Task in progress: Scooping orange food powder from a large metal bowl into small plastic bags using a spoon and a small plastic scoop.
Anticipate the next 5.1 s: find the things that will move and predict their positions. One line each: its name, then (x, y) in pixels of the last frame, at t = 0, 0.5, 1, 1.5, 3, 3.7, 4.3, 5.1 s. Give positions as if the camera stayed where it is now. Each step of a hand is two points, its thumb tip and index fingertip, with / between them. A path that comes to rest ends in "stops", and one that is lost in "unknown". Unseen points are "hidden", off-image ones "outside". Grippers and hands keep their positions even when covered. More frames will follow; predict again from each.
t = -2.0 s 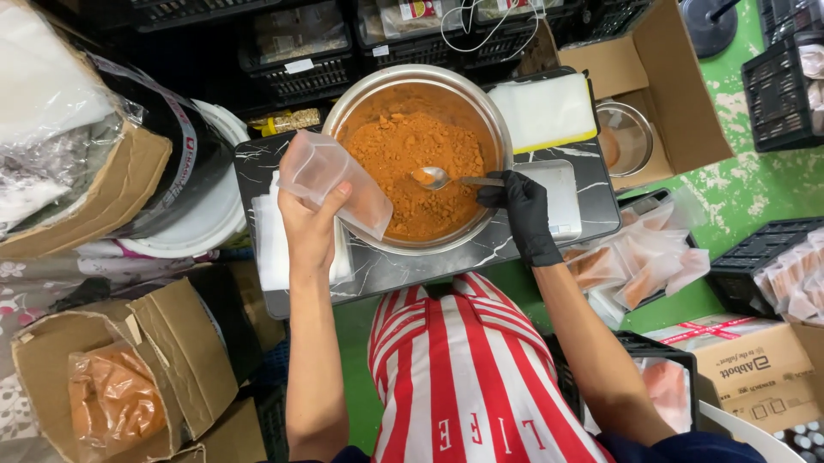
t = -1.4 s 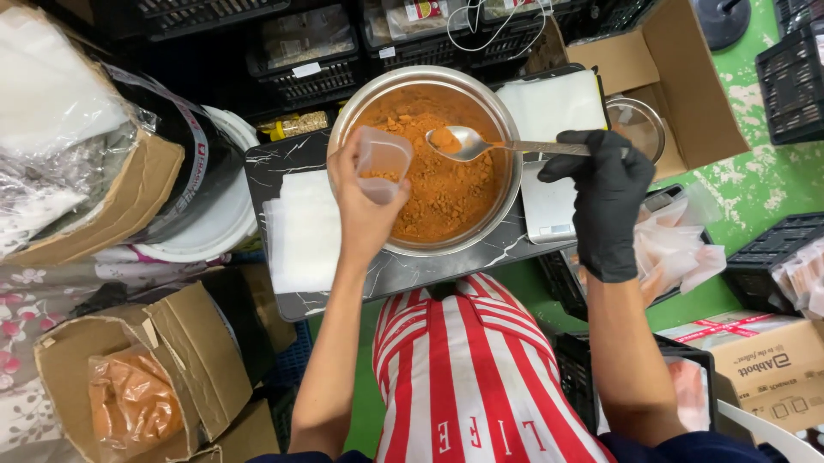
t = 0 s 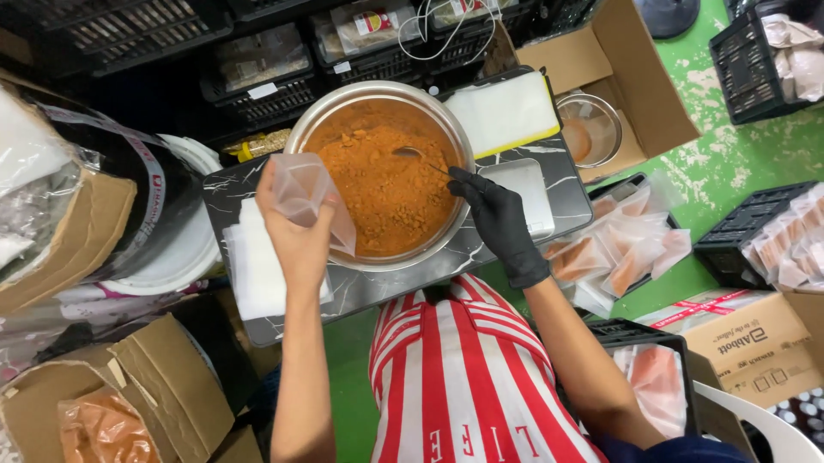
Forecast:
metal spoon: (434, 166) (601, 141) (614, 156) (615, 150) (550, 198) (476, 199) (439, 208) (437, 211)
translucent zip pouch with orange powder: (313, 202) (536, 176) (546, 186) (546, 186) (481, 194) (420, 203) (393, 212) (389, 212)
left hand: (342, 200)/(279, 161) (556, 194)/(524, 135) (546, 232)/(511, 167) (532, 235)/(502, 192) (448, 204)/(453, 171) (386, 220)/(384, 182) (359, 225)/(355, 192) (351, 242)/(348, 199)
right hand: (463, 186)/(451, 171) (651, 170)/(632, 154) (664, 180)/(647, 166) (672, 174)/(651, 160) (591, 190)/(589, 219) (535, 168)/(510, 189) (482, 173)/(447, 206) (498, 177)/(459, 200)

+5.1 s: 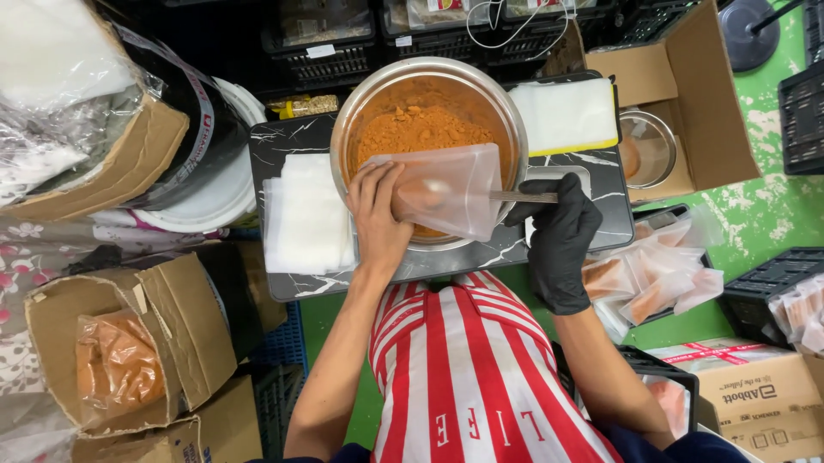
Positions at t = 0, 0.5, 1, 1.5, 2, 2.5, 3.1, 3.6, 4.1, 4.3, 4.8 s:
metal spoon: (496, 195) (522, 178) (553, 137) (747, 193) (748, 174) (746, 188) (765, 189) (646, 163) (427, 168) (419, 170) (452, 152)
translucent zip pouch with orange powder: (438, 190) (377, 185) (469, 186) (586, 203) (602, 204) (601, 202) (608, 202) (561, 224) (301, 228) (277, 219) (327, 167)
left hand: (392, 214)/(401, 169) (347, 221)/(343, 179) (491, 235)/(475, 202) (579, 227)/(574, 186) (583, 251)/(564, 233) (598, 234)/(582, 229) (606, 259)/(614, 159) (582, 247)/(566, 189) (339, 227)/(282, 197) (314, 220)/(255, 190) (344, 193)/(305, 139)
right hand: (569, 171)/(521, 188) (599, 175)/(562, 173) (590, 162)/(573, 152) outside/(789, 207) outside/(796, 191) outside/(806, 196) outside/(815, 203) (730, 183)/(692, 172) (468, 164)/(445, 162) (465, 166)/(443, 165) (518, 149)/(490, 146)

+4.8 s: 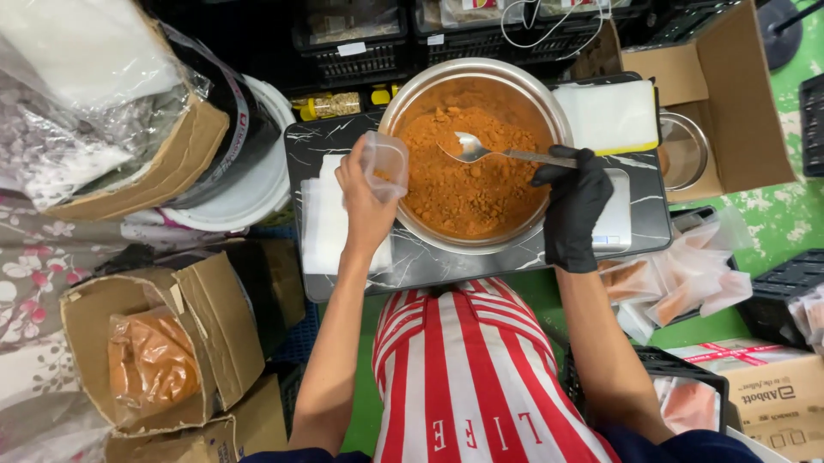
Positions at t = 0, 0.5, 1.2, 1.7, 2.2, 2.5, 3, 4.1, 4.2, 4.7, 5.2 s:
metal spoon: (512, 154) (458, 168) (735, 152) (692, 172) (766, 158) outside outside outside (813, 226) hidden hidden
translucent zip pouch with orange powder: (382, 167) (401, 163) (539, 129) (536, 132) (568, 138) (618, 137) (655, 198) (659, 196) (671, 199) (658, 230) (546, 206)
left hand: (396, 194)/(364, 140) (425, 187)/(391, 132) (545, 125)/(513, 99) (545, 129)/(518, 104) (573, 136)/(554, 109) (618, 141)/(613, 101) (664, 233)/(651, 164) (658, 223)/(644, 226) (662, 213)/(649, 222) (600, 205)/(590, 215) (497, 189)/(490, 206)
right hand: (585, 152)/(552, 148) (495, 184)/(477, 186) (785, 205)/(742, 181) (753, 195)/(729, 177) (798, 201)/(767, 183) outside outside outside outside (622, 209)/(625, 193) (602, 181)/(605, 137)

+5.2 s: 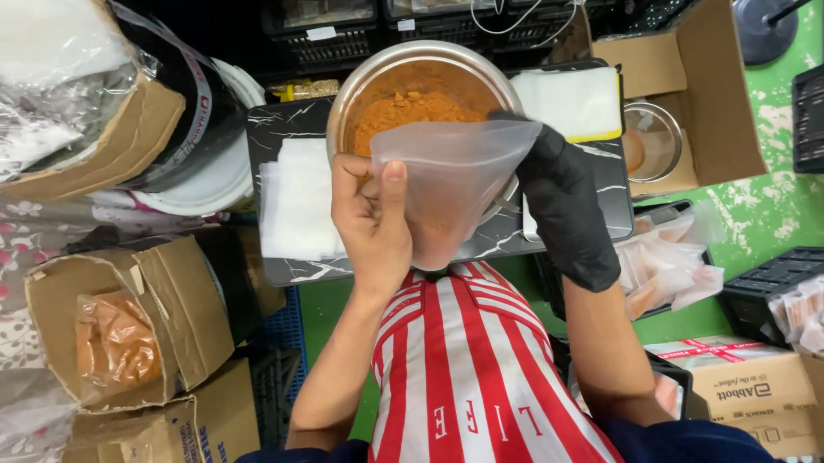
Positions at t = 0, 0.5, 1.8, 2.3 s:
translucent zip pouch with orange powder: (447, 184) (392, 188) (532, 155) (788, 347)
empty translucent zip pouch: hidden hidden (277, 199) (299, 118)
left hand: (384, 164)/(382, 181) (396, 163)/(387, 157) (281, 201)/(251, 195) (267, 131)/(233, 139)
right hand: (507, 160)/(514, 116) (401, 164)/(416, 147) (581, 169)/(583, 181) (802, 357)/(784, 373)

